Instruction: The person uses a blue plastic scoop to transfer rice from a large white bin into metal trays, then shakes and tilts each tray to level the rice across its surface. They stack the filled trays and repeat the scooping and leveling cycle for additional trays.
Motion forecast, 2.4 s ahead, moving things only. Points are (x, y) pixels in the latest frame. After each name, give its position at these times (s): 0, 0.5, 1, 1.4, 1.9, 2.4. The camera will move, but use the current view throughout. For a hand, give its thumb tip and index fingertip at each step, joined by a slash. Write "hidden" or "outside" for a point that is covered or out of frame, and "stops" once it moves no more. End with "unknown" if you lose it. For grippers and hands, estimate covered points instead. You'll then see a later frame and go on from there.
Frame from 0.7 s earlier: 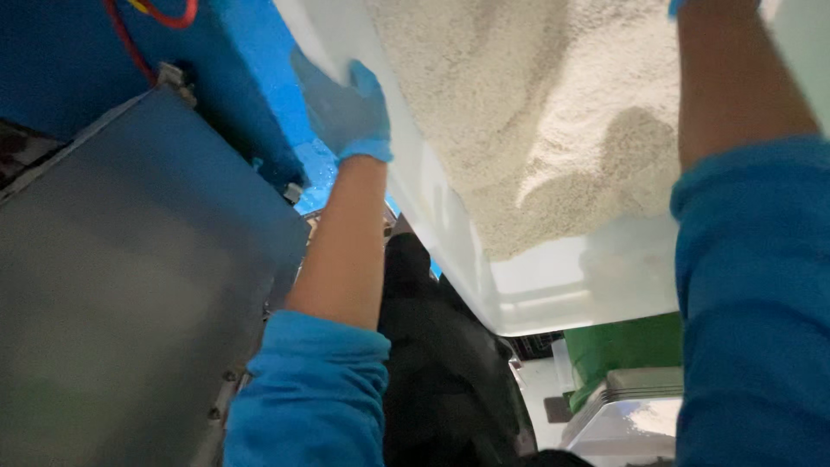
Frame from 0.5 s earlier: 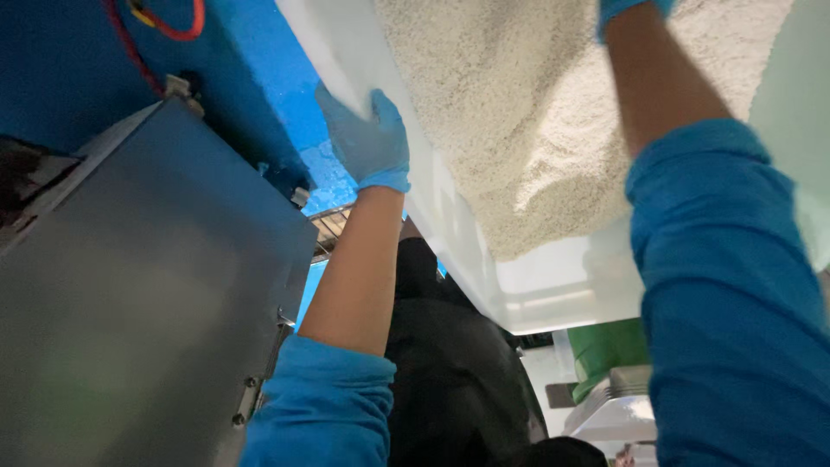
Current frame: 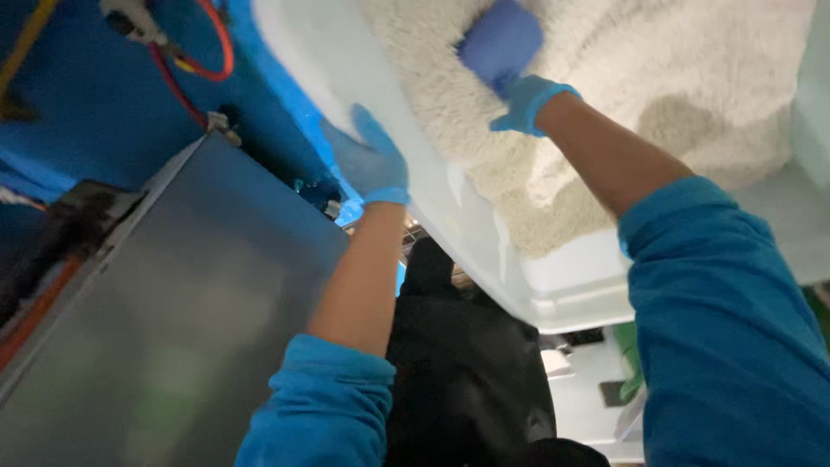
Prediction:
blue plastic scoop: (501, 43) (495, 143) (578, 309) (662, 415) (659, 424) outside
left hand: (357, 100)/(318, 100) (318, 75)/(296, 55) (398, 115)/(357, 78) (469, 216)/(446, 214) (479, 229)/(460, 224) (430, 170)/(418, 157)
right hand: (475, 131)/(493, 79) (508, 208)/(511, 206) (579, 394)/(557, 383) (609, 444)/(603, 438) (603, 409)/(619, 416) (692, 451)/outside

